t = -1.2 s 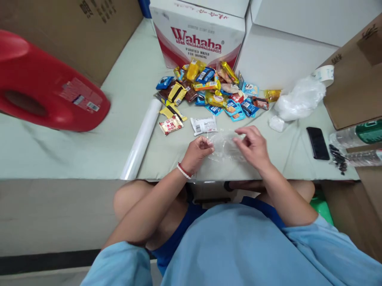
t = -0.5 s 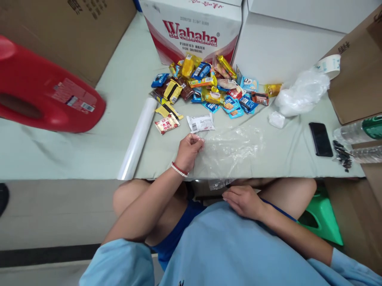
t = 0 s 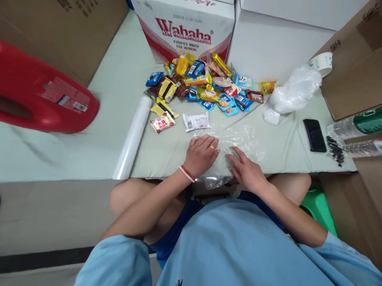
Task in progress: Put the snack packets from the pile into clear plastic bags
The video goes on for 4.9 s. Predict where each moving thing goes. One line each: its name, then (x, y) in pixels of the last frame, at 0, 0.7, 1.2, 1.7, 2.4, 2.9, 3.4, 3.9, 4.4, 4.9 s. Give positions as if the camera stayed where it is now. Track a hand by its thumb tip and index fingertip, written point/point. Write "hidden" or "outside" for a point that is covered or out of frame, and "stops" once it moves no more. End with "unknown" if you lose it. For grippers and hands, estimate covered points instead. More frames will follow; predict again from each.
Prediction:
dark brown snack packet: (181, 91) (181, 91) (181, 91) (177, 94) (218, 142) (222, 147) (219, 149) (219, 149) (219, 149) (221, 154)
dark brown snack packet: (155, 90) (155, 90) (155, 90) (155, 90) (155, 90) (155, 90) (155, 89) (176, 87) (221, 147) (222, 149)
left hand: (214, 150)/(215, 140) (218, 158)/(215, 136) (217, 158)/(211, 135) (218, 159)/(211, 133) (216, 161)/(209, 131) (209, 165)/(206, 133) (210, 166)/(207, 134) (207, 167)/(206, 135) stops
right hand: (233, 167)/(228, 156) (238, 141)/(235, 131) (214, 103)/(216, 97) (174, 95)/(181, 84) (229, 149)/(219, 138) (233, 154)/(222, 142) (170, 88)/(157, 84) (186, 98)/(180, 82) (227, 155)/(220, 140) (230, 154)/(222, 145)

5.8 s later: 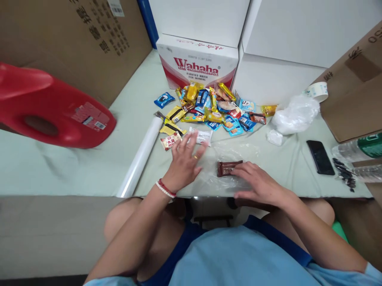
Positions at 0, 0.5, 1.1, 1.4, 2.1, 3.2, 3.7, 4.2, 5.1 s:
clear plastic wrap sheet: (228, 171) (228, 165) (229, 164) (234, 165) (236, 167) (224, 164) (230, 164) stops
left hand: (201, 166)/(209, 143) (205, 173)/(204, 169) (200, 169)/(199, 172) (194, 168)/(200, 170) (204, 158)/(205, 158) (198, 151)/(198, 148) (226, 171)/(231, 166) (227, 171)/(231, 169) (221, 167)/(223, 167)
right hand: (234, 191)/(228, 176) (242, 173)/(240, 176) (253, 166)/(249, 163) (230, 181)/(221, 175) (227, 172)/(222, 164) (227, 169)/(223, 161) (235, 150)/(233, 145) (232, 164)/(226, 163) (234, 175)/(222, 174)

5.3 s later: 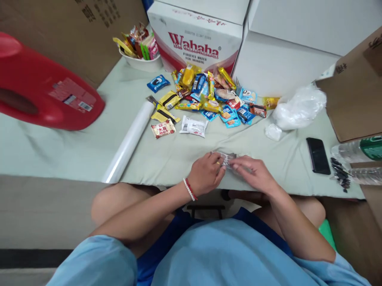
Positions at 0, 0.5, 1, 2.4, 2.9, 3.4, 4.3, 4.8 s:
clear plastic wrap sheet: (228, 160) (234, 159) (219, 158) (331, 121) hidden hidden hidden hidden
dark brown snack packet: (228, 162) (230, 160) (218, 159) (330, 122) hidden hidden hidden hidden
dark brown snack packet: (228, 160) (230, 158) (218, 157) (332, 119) hidden hidden hidden hidden
roll of plastic wrap: (129, 141) (129, 141) (129, 141) (129, 141) (129, 141) (129, 141) (120, 147) (71, 143)
white plastic tub: (141, 58) (141, 58) (141, 58) (141, 58) (141, 58) (141, 58) (133, 64) (166, 51)
left hand: (225, 166)/(225, 159) (225, 164)/(226, 162) (215, 156)/(215, 144) (212, 162)/(212, 156) (213, 157)/(213, 154) (205, 157)/(208, 152) (126, 141)/(126, 138) (91, 130)/(82, 116)
right hand: (234, 163)/(227, 160) (245, 160)/(246, 162) (225, 158)/(223, 157) (340, 125)/(343, 126) unknown

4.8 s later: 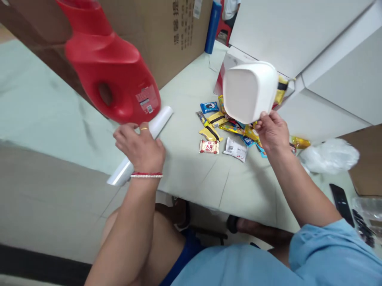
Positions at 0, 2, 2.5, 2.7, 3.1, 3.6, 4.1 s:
roll of plastic wrap: (141, 145) (150, 148) stops
white plastic tub: (249, 92) (348, 151) (359, 161) stops
clear plastic wrap sheet: (303, 169) (303, 169) (278, 161) (256, 168) (260, 166) (266, 181) (255, 178)
left hand: (159, 136)/(155, 122) (238, 167)/(240, 164) (256, 174)/(252, 173) (256, 172)/(249, 170) (249, 170)/(242, 168) (264, 182)/(257, 180) (251, 161)/(244, 170)
right hand: (259, 111)/(262, 114) (360, 161)/(353, 157) (279, 164)/(279, 163) (257, 169)/(258, 167) (274, 175)/(276, 173) (274, 179)/(275, 178) unknown

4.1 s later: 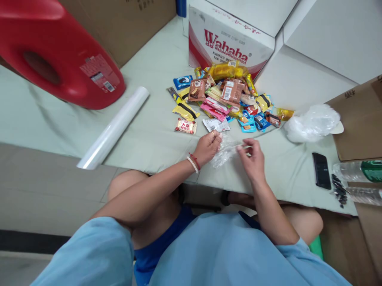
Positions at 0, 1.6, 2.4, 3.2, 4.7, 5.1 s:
clear plastic wrap sheet: (227, 151) (223, 153) (230, 151) (241, 152) (230, 170) (243, 166)
left hand: (223, 135)/(218, 144) (206, 121)/(204, 131) (212, 135)/(208, 131) (223, 137)/(215, 142) (227, 157)/(221, 163) (230, 155)/(217, 164)

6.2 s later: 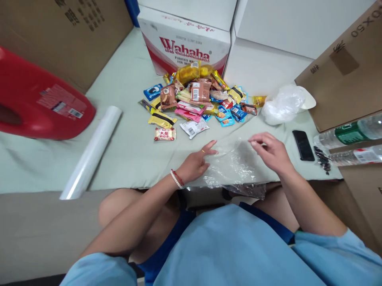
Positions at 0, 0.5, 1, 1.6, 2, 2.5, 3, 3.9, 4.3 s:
clear plastic wrap sheet: (232, 167) (228, 159) (226, 153) (224, 166) (222, 166) (225, 164) (219, 166) (223, 164) (220, 167)
pink wafer packet: (190, 108) (190, 108) (190, 108) (190, 108) (183, 100) (231, 146) (221, 145) (224, 131) (222, 130)
pink wafer packet: (187, 115) (187, 115) (187, 115) (187, 115) (182, 107) (228, 157) (227, 158) (224, 137) (223, 153)
left hand: (206, 166)/(216, 143) (204, 154)/(213, 149) (194, 143)/(199, 140) (213, 155)/(212, 143) (212, 155)/(212, 144) (207, 152)/(211, 143) stops
right hand: (251, 143)/(246, 143) (212, 122)/(209, 125) (210, 175)/(203, 173) (194, 118)/(194, 112) (188, 108)/(189, 101) (230, 147)/(220, 143) (230, 165)/(223, 150) (228, 143)/(222, 131) (227, 139)/(220, 132)

